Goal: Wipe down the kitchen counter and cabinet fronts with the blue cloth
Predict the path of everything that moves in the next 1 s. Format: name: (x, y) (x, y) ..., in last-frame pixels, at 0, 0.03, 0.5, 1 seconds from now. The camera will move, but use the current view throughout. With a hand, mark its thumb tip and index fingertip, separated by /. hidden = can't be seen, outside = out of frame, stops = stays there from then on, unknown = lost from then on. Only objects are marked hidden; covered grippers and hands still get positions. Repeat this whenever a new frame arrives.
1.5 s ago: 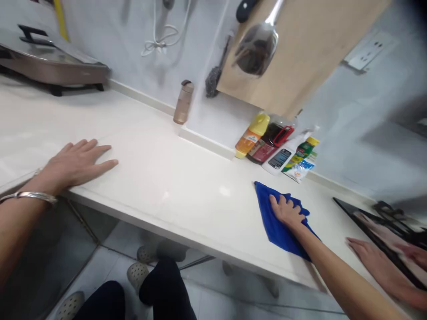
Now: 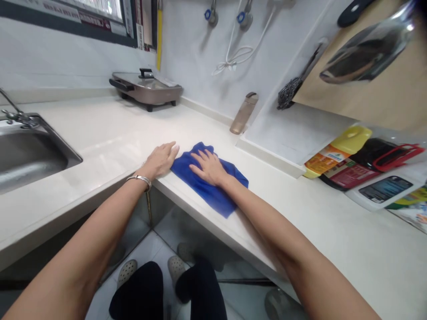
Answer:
blue cloth: (210, 180) (211, 182) (264, 248) (249, 228)
left hand: (177, 150)/(175, 144) (177, 152)/(175, 146) (103, 169)/(102, 157) (98, 175)/(97, 158)
right hand: (189, 167)/(192, 155) (190, 171)/(192, 157) (236, 229)/(225, 207) (227, 204)/(220, 190)

